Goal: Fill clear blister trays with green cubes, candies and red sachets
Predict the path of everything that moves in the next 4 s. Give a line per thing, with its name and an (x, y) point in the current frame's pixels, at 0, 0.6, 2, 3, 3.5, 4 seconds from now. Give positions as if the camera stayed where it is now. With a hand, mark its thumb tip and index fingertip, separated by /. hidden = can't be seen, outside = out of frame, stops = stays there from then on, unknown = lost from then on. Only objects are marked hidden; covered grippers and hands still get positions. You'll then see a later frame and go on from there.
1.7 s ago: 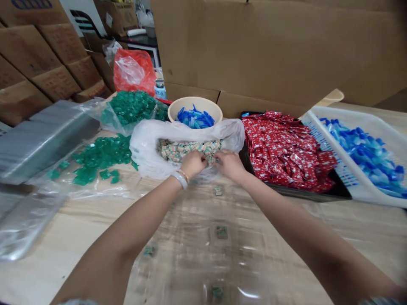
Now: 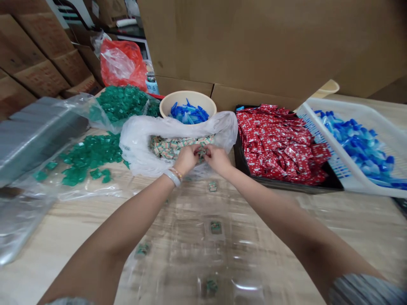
small bunch of green-and-white wrapped candies: (202, 152) (202, 152) (200, 150) (202, 143) (273, 193) (265, 193)
left hand: (197, 155)/(203, 147) (200, 154)/(205, 151) (194, 151)/(198, 146) (202, 149)/(201, 135) (261, 201)/(265, 198) (261, 198)/(260, 194)
right hand: (206, 156)/(203, 150) (207, 155)/(203, 150) (209, 149)/(206, 149) (207, 148)/(203, 145) (279, 198)/(274, 194) (269, 196)/(263, 191)

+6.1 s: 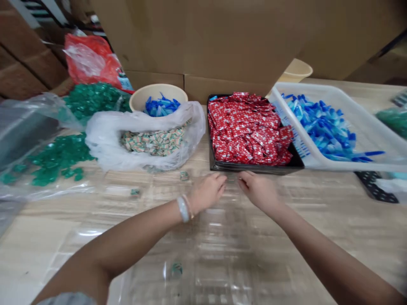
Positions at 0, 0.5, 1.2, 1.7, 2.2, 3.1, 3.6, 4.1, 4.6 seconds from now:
small bunch of green-and-white wrapped candies: hidden hidden hidden hidden hidden (157, 145) (161, 140) (166, 140) (171, 133)
left hand: (221, 182)/(223, 180) (161, 151)/(159, 147) (159, 148)/(160, 150) (156, 148)/(163, 148) (155, 145)/(161, 142) (154, 149)/(157, 149) (161, 143)/(163, 142) (167, 141)/(168, 138) (170, 131)/(163, 124)
right hand: (237, 178)/(236, 179) (170, 144)/(169, 145) (165, 146)/(166, 147) (162, 146)/(166, 146) (165, 145)/(165, 146) (161, 146)/(165, 145) (167, 141)/(167, 142) (169, 143)/(169, 143) (176, 134)/(176, 134)

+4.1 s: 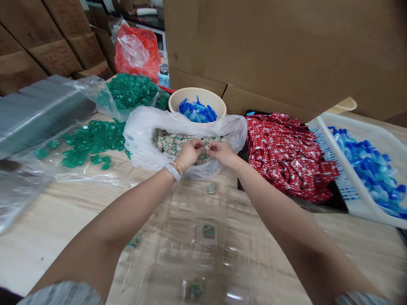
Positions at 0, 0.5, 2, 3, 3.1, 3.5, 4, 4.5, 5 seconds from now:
small bunch of green-and-white wrapped candies: (205, 148) (211, 142) (269, 240) (264, 246) stops
left hand: (204, 149)/(205, 147) (213, 141)/(205, 131) (277, 254)/(276, 252) (190, 146)/(188, 140) (190, 145)/(188, 141) (189, 142)/(191, 140) (194, 145)/(198, 142) (197, 143)/(194, 142) (197, 147)/(200, 143)
right hand: (205, 152)/(204, 151) (217, 145)/(214, 144) (278, 251)/(277, 253) (199, 151)/(199, 150) (199, 149)/(199, 150) (199, 144)/(197, 142) (199, 144)/(194, 142) (202, 145)/(203, 141) (200, 147)/(201, 141)

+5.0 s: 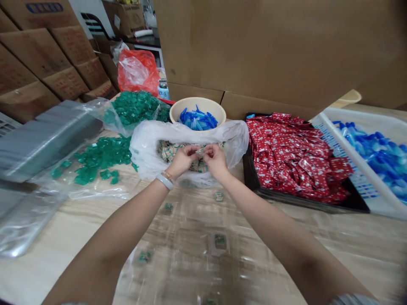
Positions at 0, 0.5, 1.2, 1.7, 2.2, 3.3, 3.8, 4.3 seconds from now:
small bunch of green-and-white wrapped candies: (200, 152) (200, 154) (191, 152) (194, 152) hidden outside outside hidden
left hand: (200, 154)/(203, 150) (197, 156)/(204, 149) (186, 158)/(190, 154) (193, 158)/(195, 154) (198, 151)/(194, 141) outside (274, 274)/(276, 262) (200, 154)/(202, 152)
right hand: (204, 154)/(204, 149) (203, 156)/(197, 149) (196, 154)/(194, 154) (199, 156)/(197, 154) (241, 144)/(227, 154) outside outside (207, 153)/(204, 152)

